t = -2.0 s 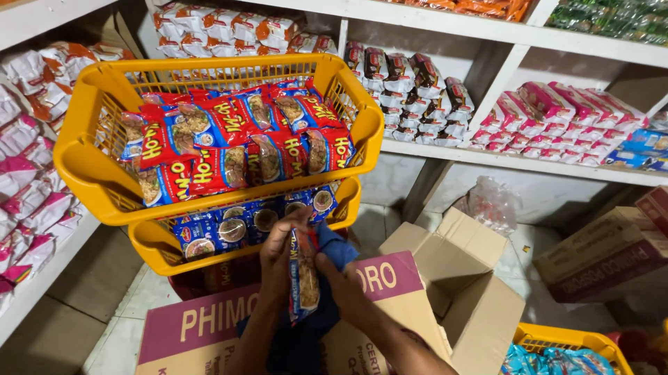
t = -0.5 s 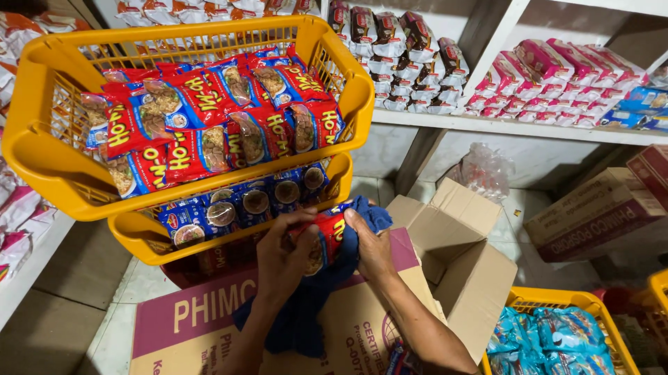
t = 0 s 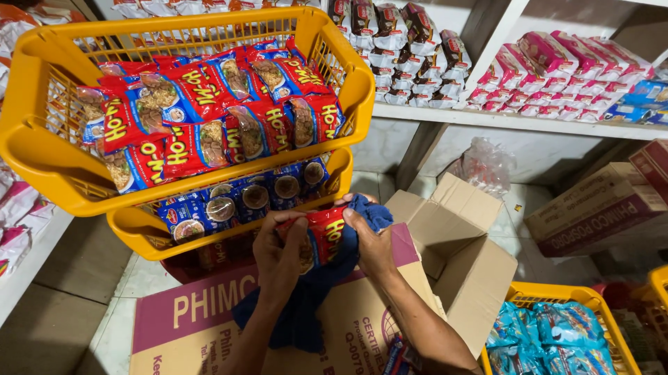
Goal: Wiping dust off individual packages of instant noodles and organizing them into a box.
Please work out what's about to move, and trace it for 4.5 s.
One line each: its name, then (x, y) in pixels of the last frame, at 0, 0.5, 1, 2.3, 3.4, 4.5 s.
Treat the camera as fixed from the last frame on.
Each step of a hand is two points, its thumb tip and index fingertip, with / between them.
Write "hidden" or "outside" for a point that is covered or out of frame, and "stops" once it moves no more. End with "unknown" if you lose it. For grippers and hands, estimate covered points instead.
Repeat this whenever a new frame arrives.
red and blue Ho-Mi noodle packet: (318, 240) (323, 242) (310, 234) (312, 236) (313, 235) (277, 207)
dark blue cloth: (313, 286) (310, 290) (313, 286) (299, 301) (306, 298) (300, 297)
left hand: (300, 224)/(304, 223) (317, 229)/(318, 208) (296, 209)/(317, 230) (279, 216)/(314, 207) (295, 219)/(303, 196) (272, 210)/(267, 211)
right hand: (341, 208)/(342, 201) (350, 209)/(356, 197) (354, 201)/(354, 190) (322, 279)/(299, 229) (322, 231)/(338, 194) (302, 270)/(286, 259)

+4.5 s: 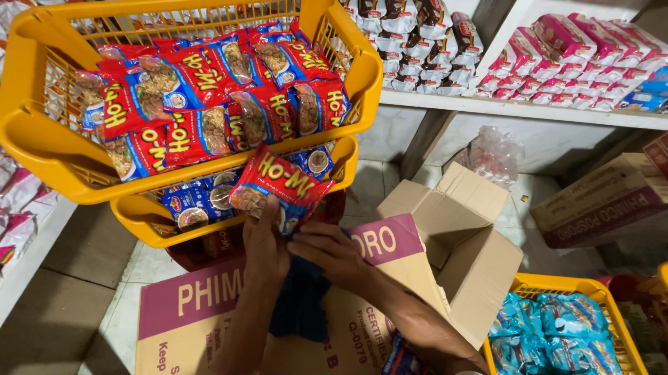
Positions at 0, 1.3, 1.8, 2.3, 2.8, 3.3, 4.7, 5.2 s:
red and blue Ho-Mi noodle packet: (280, 192) (298, 187) (282, 207) (304, 219) (312, 224) (318, 231) (319, 224) (290, 208)
dark blue cloth: (303, 283) (311, 270) (306, 275) (309, 276) (307, 277) (309, 280) (312, 281) (306, 278)
left hand: (275, 195)/(270, 196) (302, 204)/(292, 199) (263, 195)/(281, 187) (264, 205)/(309, 196) (284, 190)/(324, 204) (291, 199)/(334, 206) (321, 220)/(316, 206) (265, 196)/(275, 200)
right hand: (305, 256)/(290, 245) (334, 208)/(346, 191) (319, 235)/(322, 206) (344, 209)/(349, 199) (335, 218)/(317, 212) (341, 213)/(337, 208) (354, 194)/(342, 181) (336, 218)/(310, 203)

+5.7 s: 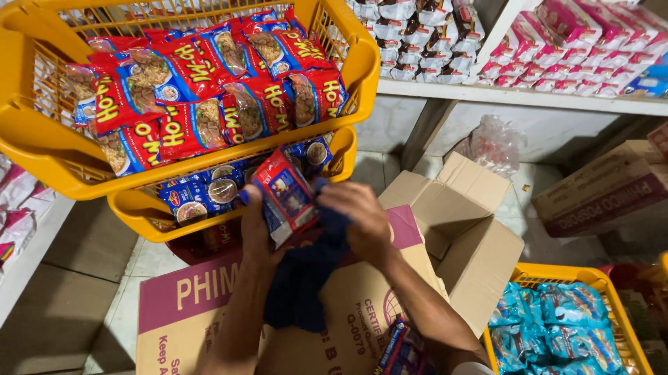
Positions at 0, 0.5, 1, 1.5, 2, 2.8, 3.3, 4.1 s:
red and blue Ho-Mi noodle packet: (282, 198) (312, 225) (278, 196) (284, 201) (311, 192) (292, 187) (298, 186) (285, 183)
left hand: (259, 184)/(279, 180) (304, 218)/(305, 207) (267, 190)/(263, 190) (274, 189)/(268, 189) (271, 183)/(305, 182) (308, 200)/(298, 199) (318, 209)/(305, 207) (316, 211)/(301, 201)
right hand: (355, 225)/(328, 198) (342, 205)/(334, 193) (332, 206)/(330, 191) (325, 209)/(328, 202) (343, 194)/(346, 189) (341, 194)/(345, 194) (337, 198)/(346, 191) (330, 207)/(323, 195)

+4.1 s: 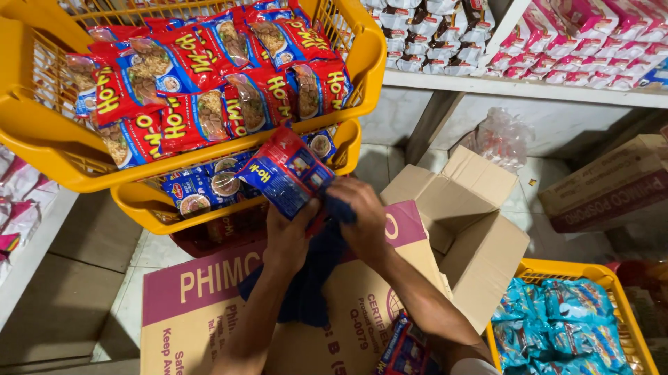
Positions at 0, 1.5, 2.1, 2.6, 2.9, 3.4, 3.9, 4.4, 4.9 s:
red and blue Ho-Mi noodle packet: (287, 175) (291, 174) (292, 177) (293, 174) (284, 175) (288, 174) (296, 178) (317, 178) (321, 188)
dark blue cloth: (311, 266) (302, 267) (318, 253) (317, 254) (320, 254) (304, 268) (317, 253) (312, 264) (312, 261)
left hand: (319, 204)/(303, 194) (291, 189)/(293, 191) (291, 192)/(293, 190) (295, 189)/(293, 186) (288, 184)/(285, 183) (293, 190)/(291, 188) (299, 188)/(298, 188) (329, 203)/(324, 190) (328, 199)/(322, 194)
right hand: (333, 200)/(326, 188) (322, 247)/(294, 222) (365, 169)/(360, 167) (338, 183)/(340, 178) (365, 186)/(370, 158) (316, 250)/(305, 215) (358, 174)/(368, 162) (344, 190)/(340, 179) (339, 190)/(343, 167)

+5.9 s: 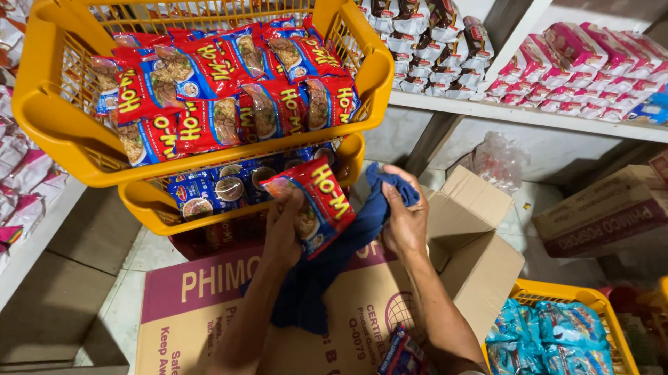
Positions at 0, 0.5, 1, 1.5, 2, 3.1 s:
red and blue Ho-Mi noodle packet: (313, 206) (301, 201) (310, 211) (321, 221) (318, 221) (309, 219)
dark blue cloth: (329, 255) (305, 268) (311, 271) (309, 275) (314, 274) (303, 284)
left hand: (303, 191)/(300, 193) (282, 190)/(289, 185) (296, 197)/(300, 196) (315, 207)/(321, 197) (300, 199)/(307, 201) (286, 198)/(299, 212)
right hand: (385, 181)/(390, 165) (317, 243)/(298, 210) (319, 228)/(304, 210) (337, 232)/(309, 211) (363, 199)/(344, 182) (314, 273)/(279, 258)

